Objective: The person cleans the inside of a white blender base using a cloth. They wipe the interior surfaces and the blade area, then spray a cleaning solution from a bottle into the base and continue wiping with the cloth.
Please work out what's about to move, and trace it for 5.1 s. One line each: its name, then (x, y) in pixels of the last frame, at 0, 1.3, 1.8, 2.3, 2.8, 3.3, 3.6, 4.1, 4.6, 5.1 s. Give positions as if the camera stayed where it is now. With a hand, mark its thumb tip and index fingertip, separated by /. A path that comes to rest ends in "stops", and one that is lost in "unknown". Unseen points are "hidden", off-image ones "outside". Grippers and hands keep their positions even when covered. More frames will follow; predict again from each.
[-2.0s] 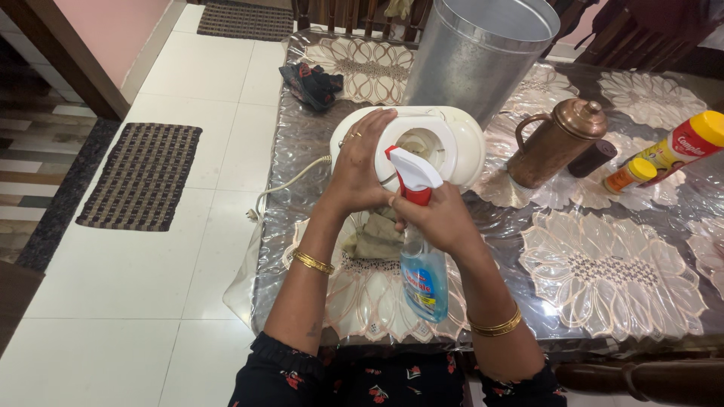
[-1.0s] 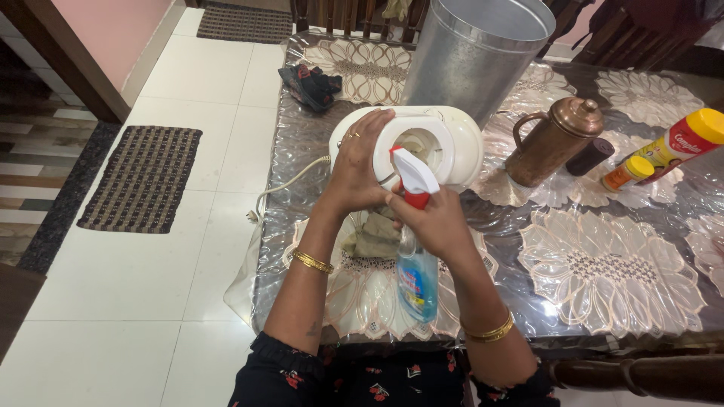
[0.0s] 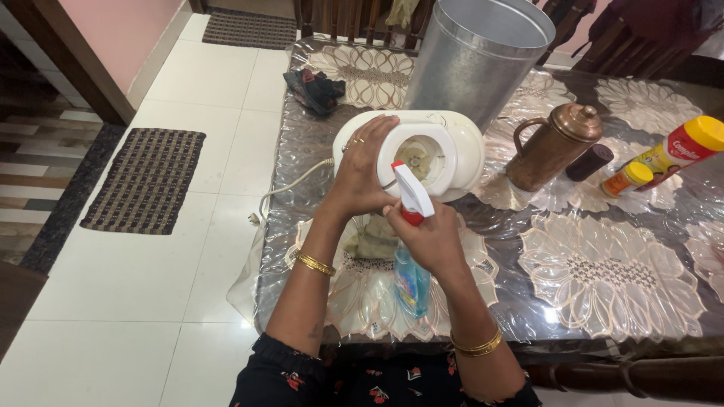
spray bottle with blue liquid: (411, 251) (534, 189) (524, 182) stops
olive green cloth: (372, 240) (372, 240) (396, 230) (408, 241) (423, 221) (401, 227) (397, 218) (395, 232) (384, 229) (386, 233)
left hand: (407, 198)/(396, 119) (408, 197)/(388, 114) (409, 198)/(389, 113) (399, 194)/(389, 113) (407, 196)/(387, 112) (399, 192)/(387, 108) (392, 186)/(386, 109) (391, 180)/(385, 102) (384, 179)/(386, 108) (381, 177)/(388, 109)
right hand: (387, 211)/(396, 210) (488, 204)/(502, 204) (405, 236)/(401, 223) (433, 201)/(430, 193) (488, 159)/(479, 160) (393, 181)/(385, 171) (387, 132)/(388, 122) (385, 150)/(385, 140) (385, 168)/(382, 158) (385, 145)/(384, 139)

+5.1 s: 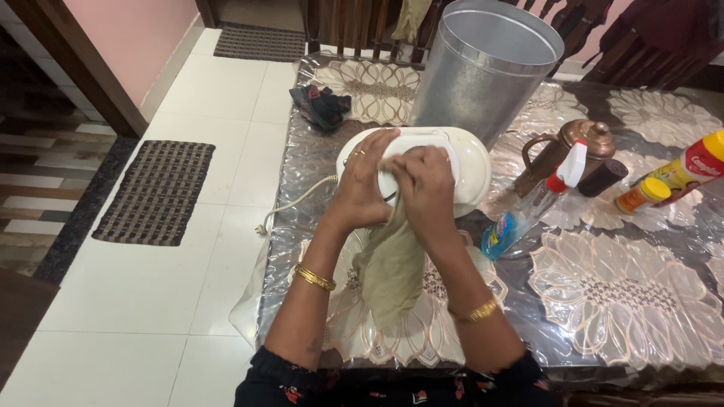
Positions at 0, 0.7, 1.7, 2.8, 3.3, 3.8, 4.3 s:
olive green cloth: (391, 261) (395, 251) (389, 260) (408, 252) (414, 248) (418, 243) (417, 249)
left hand: (388, 196)/(395, 130) (392, 196)/(393, 137) (391, 204)/(394, 133) (413, 216)/(393, 133) stops
right hand: (392, 166)/(391, 159) (395, 145)/(402, 141) (388, 187)/(387, 180) (451, 175)/(458, 172) (450, 185)/(450, 178) (446, 149)/(446, 142) (434, 154)/(435, 144)

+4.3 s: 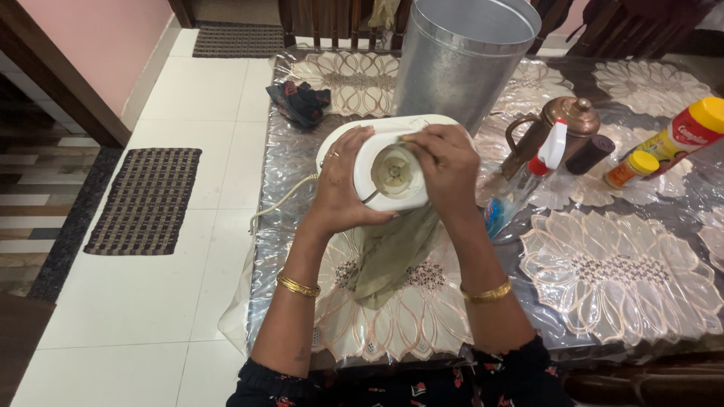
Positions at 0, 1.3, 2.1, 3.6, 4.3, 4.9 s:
olive green cloth: (394, 249) (381, 252) (380, 266) (401, 244) (378, 246) (379, 247)
left hand: (393, 213)/(369, 130) (392, 211)/(371, 131) (387, 190)/(370, 132) (395, 213)/(367, 129) (382, 206)/(370, 130) (383, 202)/(367, 129)
right hand: (411, 147)/(410, 136) (369, 184)/(361, 176) (336, 249)/(357, 174) (437, 184)/(438, 177) (381, 209)/(362, 193) (373, 197)/(357, 186)

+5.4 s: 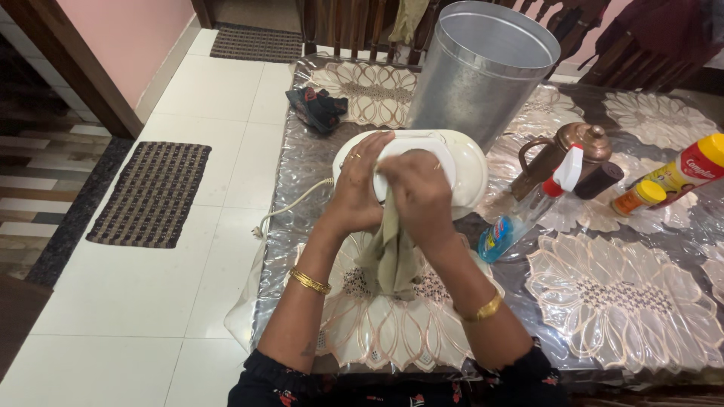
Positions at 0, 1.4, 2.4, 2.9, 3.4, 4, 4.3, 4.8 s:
olive green cloth: (391, 249) (386, 252) (407, 252) (393, 263) (409, 243) (396, 258) (390, 260) (406, 245)
left hand: (400, 200)/(390, 134) (403, 202)/(389, 143) (406, 226)/(391, 143) (408, 221)/(391, 137) stops
right hand: (389, 172)/(384, 163) (383, 164)/(383, 149) (447, 162)/(444, 154) (436, 226)/(433, 211) (475, 163)/(479, 158) (427, 205)/(436, 189) (414, 223)/(415, 208) (433, 171)/(432, 158)

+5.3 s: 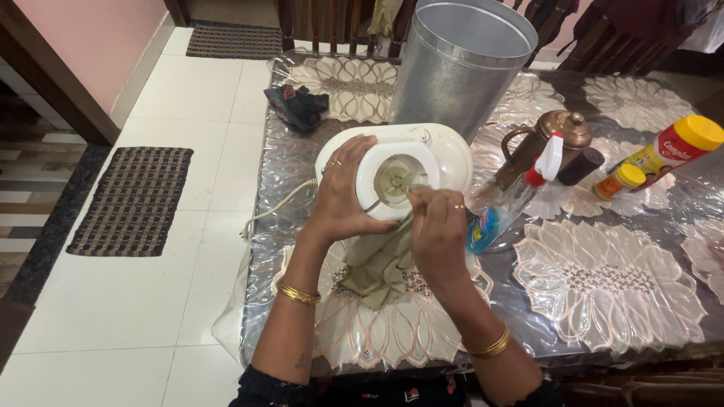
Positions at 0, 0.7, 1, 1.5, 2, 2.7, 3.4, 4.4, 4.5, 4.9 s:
right hand: (417, 198)/(420, 201) (407, 178)/(404, 169) (405, 180)/(400, 173) (400, 206)/(406, 172) (389, 223)/(391, 184) (372, 207)/(398, 180) (390, 211)/(404, 173) (385, 219)/(389, 179) (388, 212)/(395, 175) (386, 226)/(414, 189)

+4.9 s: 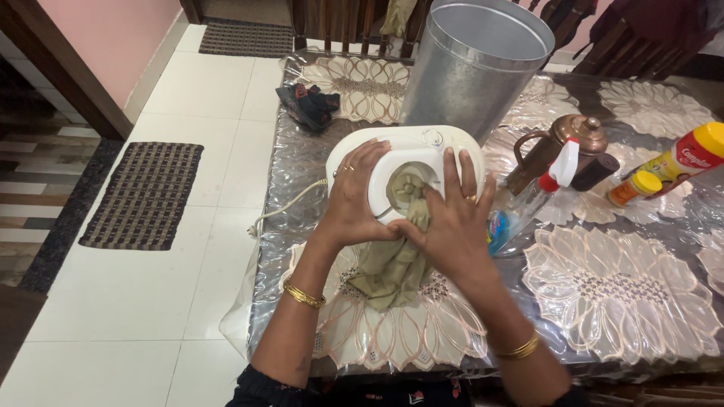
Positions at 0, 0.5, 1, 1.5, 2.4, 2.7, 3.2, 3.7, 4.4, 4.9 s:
olive green cloth: (391, 258) (393, 260) (384, 262) (387, 260) (401, 262) (398, 260) (403, 255) (406, 244) (418, 239) (416, 237)
right hand: (395, 225)/(425, 188) (401, 249)/(429, 210) (374, 242)/(398, 207) (382, 243)/(397, 205) (422, 217)/(436, 203) (422, 218)/(432, 207) (424, 183)/(429, 179) (429, 225)/(455, 203) (428, 178)/(427, 164) (408, 190)/(396, 179)

